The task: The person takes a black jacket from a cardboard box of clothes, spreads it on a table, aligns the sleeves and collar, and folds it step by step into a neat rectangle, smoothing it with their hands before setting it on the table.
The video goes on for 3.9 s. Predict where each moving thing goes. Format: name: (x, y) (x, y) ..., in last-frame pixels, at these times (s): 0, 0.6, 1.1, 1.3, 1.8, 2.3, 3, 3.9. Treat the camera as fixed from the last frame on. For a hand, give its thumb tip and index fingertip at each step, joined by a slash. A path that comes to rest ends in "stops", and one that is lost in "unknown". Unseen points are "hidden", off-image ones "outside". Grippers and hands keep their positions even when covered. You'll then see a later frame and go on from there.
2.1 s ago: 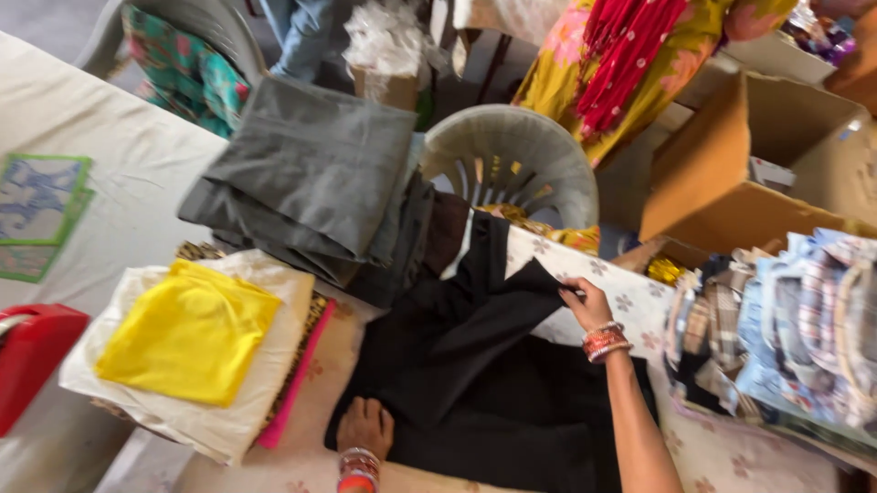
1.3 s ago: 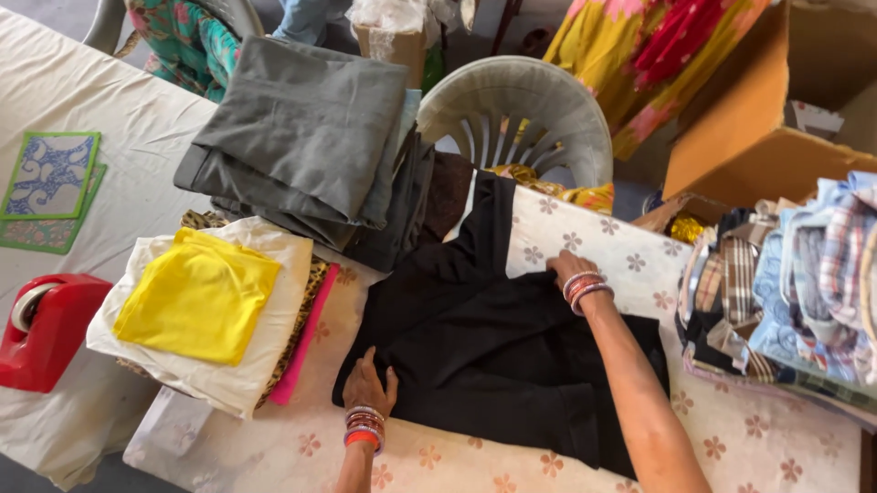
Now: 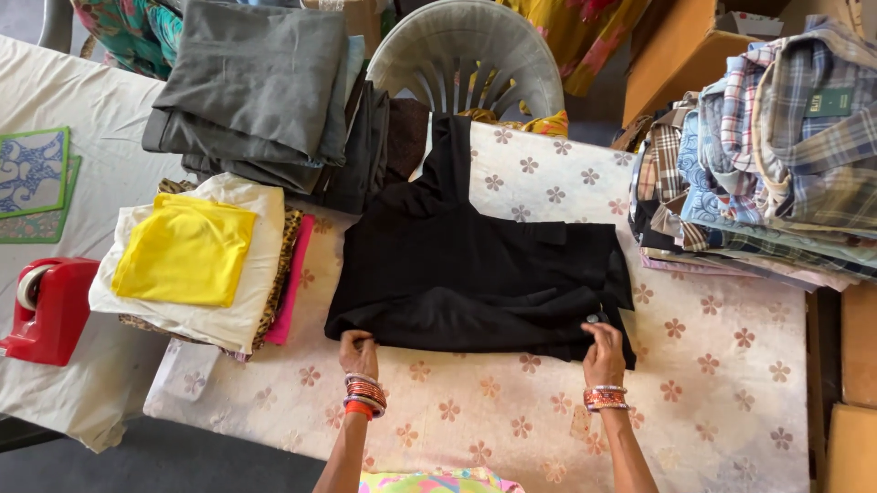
left hand: (369, 337)/(366, 333) (374, 322)/(369, 320) (371, 319)/(369, 317) (371, 315)/(372, 317) (362, 308)/(368, 311) (355, 304)/(366, 300) (361, 325)/(351, 322) (407, 298)/(397, 269)
right hand: (596, 343)/(586, 326) (594, 331)/(589, 321) (613, 298)/(627, 288) (601, 313)/(624, 306) (626, 301)/(639, 281) (625, 283)/(636, 275) (595, 334)/(609, 319) (547, 301)/(562, 279)

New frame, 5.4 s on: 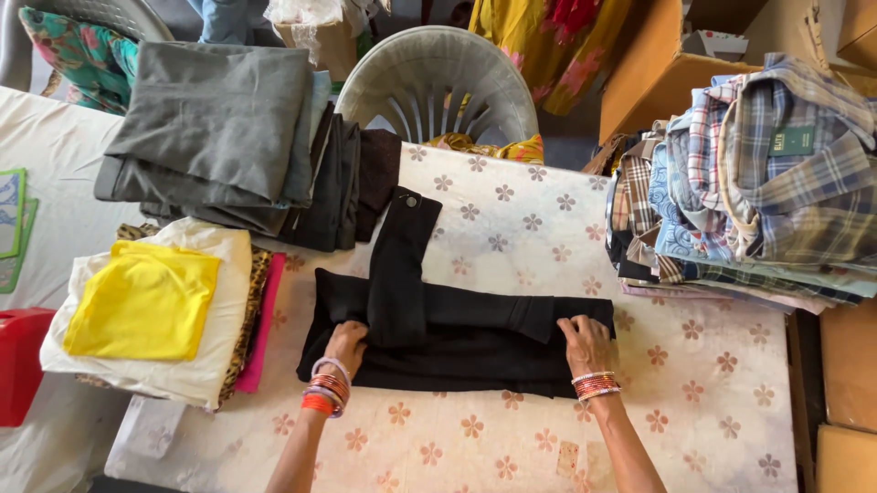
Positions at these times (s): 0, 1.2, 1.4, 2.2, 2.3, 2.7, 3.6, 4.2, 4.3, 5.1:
left hand: (360, 342)/(366, 328) (367, 314)/(353, 285) (362, 313)/(342, 282) (362, 305)/(342, 275) (362, 304)/(343, 273) (368, 301)/(349, 270) (353, 329)/(380, 301) (369, 353)/(376, 329) (368, 342)/(368, 330) (369, 288)/(360, 294)
right hand: (574, 331)/(562, 321) (518, 331)/(519, 305) (511, 309)/(514, 290) (418, 230)/(407, 223) (435, 230)/(425, 226) (502, 293)/(498, 292) (529, 377)/(521, 373) (533, 413)/(525, 402) (537, 417)/(528, 407) (569, 317)/(567, 315)

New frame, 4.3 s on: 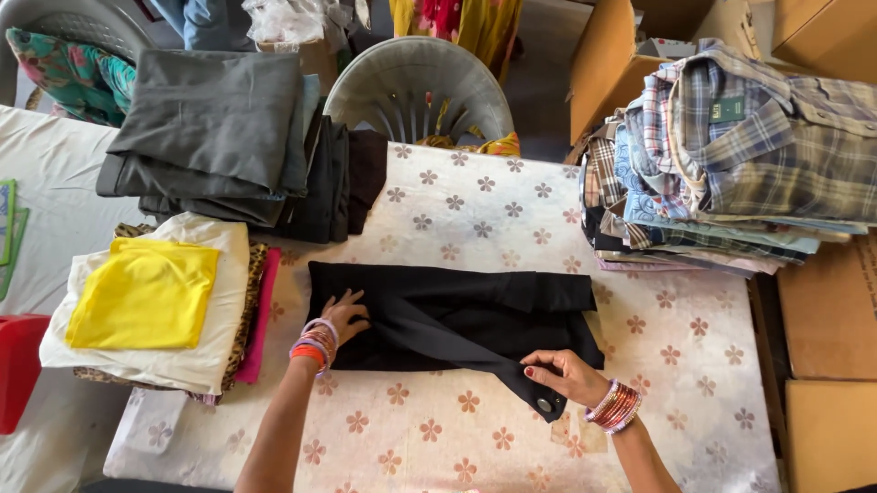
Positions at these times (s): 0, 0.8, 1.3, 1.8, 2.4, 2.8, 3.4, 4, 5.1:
left hand: (366, 327)/(365, 316) (365, 275)/(357, 282) (407, 272)/(411, 260) (543, 300)/(547, 289) (549, 309)/(552, 304) (550, 311)/(552, 307) (551, 315)/(547, 314) (549, 315)/(545, 316) (546, 310)/(547, 310)
right hand: (528, 377)/(519, 371) (554, 291)/(553, 290) (575, 289)/(571, 285) (554, 300)/(555, 296) (555, 312)/(557, 308) (553, 317)/(555, 312) (553, 320)/(555, 316) (553, 321)/(552, 316) (560, 314)/(556, 307)

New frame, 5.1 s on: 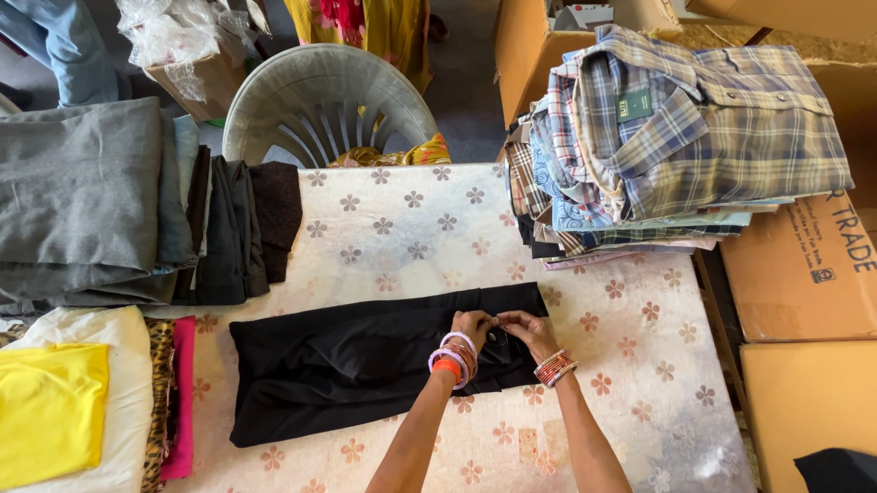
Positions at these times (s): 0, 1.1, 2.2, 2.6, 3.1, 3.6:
black jacket: (386, 359) (394, 358) (390, 360) (390, 353) (383, 357) (422, 358)
left hand: (490, 323)/(492, 322) (485, 330)/(489, 312) (446, 438)/(449, 404) (430, 446)/(431, 412) (415, 358)/(389, 328) (431, 352)/(413, 327)
right hand: (506, 325)/(500, 317) (509, 331)/(517, 330) (508, 326)/(554, 317) (494, 327)/(533, 321) (494, 333)/(519, 346) (532, 342)/(536, 333)

